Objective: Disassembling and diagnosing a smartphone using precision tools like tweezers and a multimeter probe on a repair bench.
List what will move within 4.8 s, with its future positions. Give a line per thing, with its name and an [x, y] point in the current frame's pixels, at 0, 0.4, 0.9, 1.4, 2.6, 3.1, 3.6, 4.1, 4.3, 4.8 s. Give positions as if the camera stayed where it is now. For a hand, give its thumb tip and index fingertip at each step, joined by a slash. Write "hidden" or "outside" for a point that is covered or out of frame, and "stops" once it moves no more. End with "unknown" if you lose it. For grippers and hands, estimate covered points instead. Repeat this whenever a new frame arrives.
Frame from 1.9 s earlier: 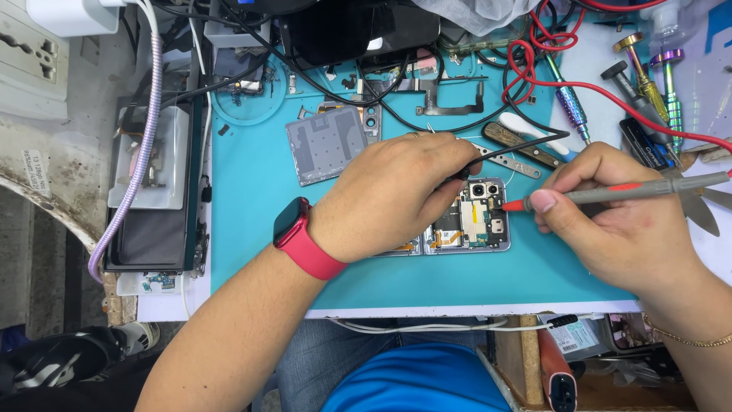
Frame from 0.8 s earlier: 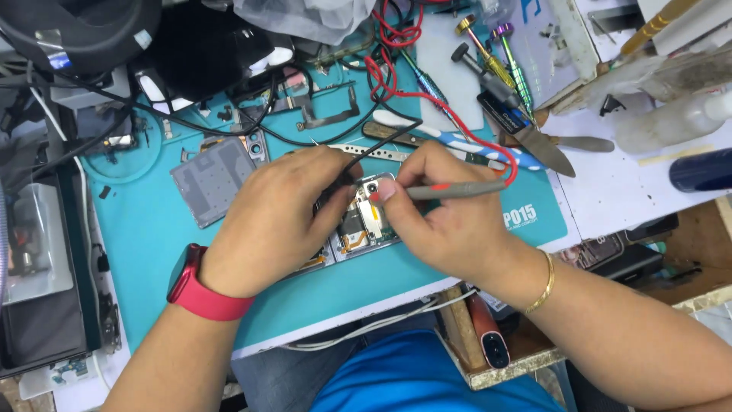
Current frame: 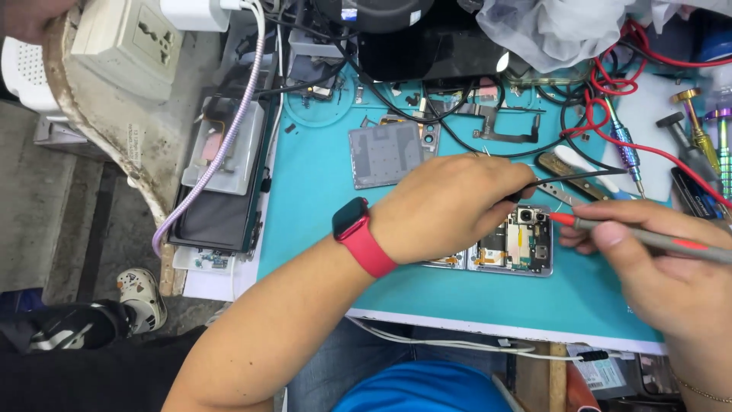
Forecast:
grey and red multimeter probe: [646, 238] [641, 231] [662, 241] [668, 241] [658, 239] [672, 244] [672, 243] [665, 249] [679, 234] [680, 241]
right hand: [601, 221]/[579, 208] [583, 217]/[582, 201] [587, 223]/[591, 221] [577, 228]/[580, 225] [576, 230]/[579, 226] [588, 234]/[603, 252] [581, 233]/[591, 247] [572, 238]/[578, 249] [604, 221]/[593, 225] [588, 236]/[596, 241]

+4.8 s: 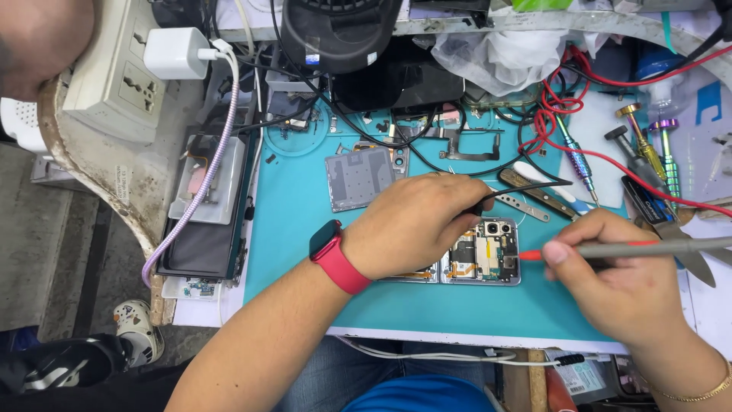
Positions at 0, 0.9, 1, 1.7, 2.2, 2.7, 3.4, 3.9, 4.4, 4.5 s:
grey and red multimeter probe: [623, 250] [606, 273] [604, 275] [603, 274] [608, 267] [622, 128] stops
black test probe with cable: [479, 204] [482, 205] [482, 206] [481, 206] [482, 206] hidden hidden hidden [458, 177] [445, 185]
perforated metal tweezers: [518, 205] [518, 205] [518, 205] [518, 205] [518, 205] [518, 205] [530, 187] hidden hidden hidden
left hand: [473, 222]/[479, 212] [472, 219]/[470, 220] [472, 219]/[470, 219] [472, 218]/[471, 220] [467, 218]/[471, 213] [404, 104]/[444, 58] [427, 163]/[413, 166] [420, 184]/[404, 168] [432, 189]/[443, 190] [419, 199]/[429, 206]
right hand: [551, 250]/[559, 253] [528, 271]/[539, 273] [527, 270]/[540, 273] [527, 270]/[542, 279] [535, 271]/[549, 267] [617, 238]/[630, 196] [552, 193]/[541, 176] [508, 227]/[491, 216] [520, 227]/[492, 218] [523, 225]/[491, 218]

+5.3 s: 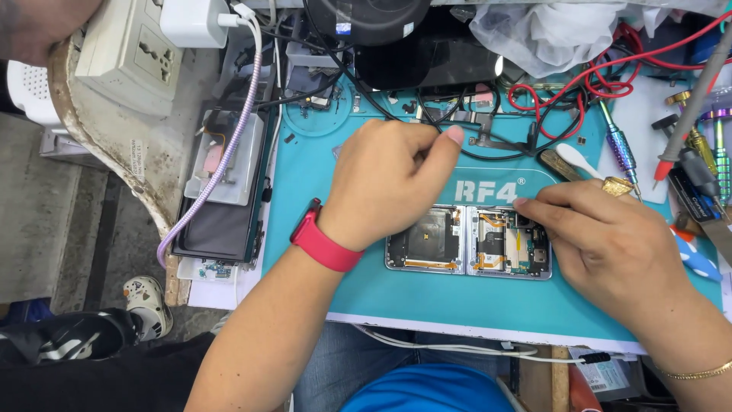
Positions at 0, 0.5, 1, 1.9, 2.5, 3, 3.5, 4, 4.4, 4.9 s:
black test probe with cable: hidden hidden [451, 206] [476, 190] [475, 187] [475, 188] [391, 144] stops
left hand: [457, 135]/[409, 179] [460, 143]/[425, 185] [471, 199]/[454, 208] [441, 196]/[448, 212] stops

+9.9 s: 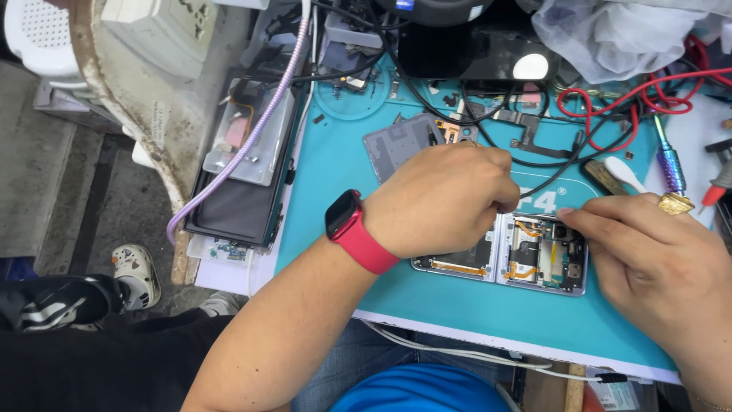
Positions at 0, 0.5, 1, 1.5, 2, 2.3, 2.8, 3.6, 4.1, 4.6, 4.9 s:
perforated metal tweezers: hidden hidden hidden hidden hidden hidden [589, 227] [547, 219] stops
left hand: [478, 200]/[492, 220] [477, 200]/[493, 220] [475, 198]/[491, 220] [474, 198]/[491, 220] [474, 200]/[488, 220] [472, 199]/[480, 220] [568, 225]/[549, 234] [498, 201]/[485, 212] stops
right hand: [588, 223]/[560, 214] [587, 222]/[559, 214] [581, 223]/[556, 213] [583, 220]/[558, 212] [590, 220]/[557, 215] [591, 220]/[562, 212] [617, 230]/[613, 216] [583, 221]/[561, 215] stops

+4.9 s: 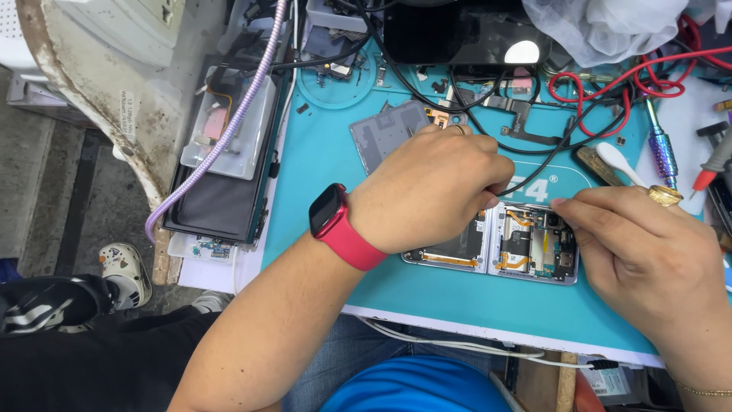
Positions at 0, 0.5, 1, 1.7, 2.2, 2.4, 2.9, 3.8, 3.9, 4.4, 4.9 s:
perforated metal tweezers: [542, 207] [545, 206] [561, 205] [586, 203] [680, 208] [712, 275] [690, 280] [680, 278] [670, 277] [668, 279] [676, 280]
left hand: [487, 191]/[475, 201] [487, 193]/[476, 199] [496, 152]/[513, 151] [573, 208]/[547, 219] [526, 143]/[497, 158] [524, 180]/[509, 188] [505, 186]/[500, 193] [490, 196]/[497, 210] [493, 195]/[499, 209] [494, 197]/[497, 211] [492, 195]/[492, 212]
right hand: [578, 212]/[556, 205] [585, 208]/[561, 203] [572, 210]/[552, 204] [607, 209]/[605, 197] [691, 244]/[690, 222] [661, 291]/[678, 236] [651, 245]/[624, 227] [636, 244]/[607, 237] stops

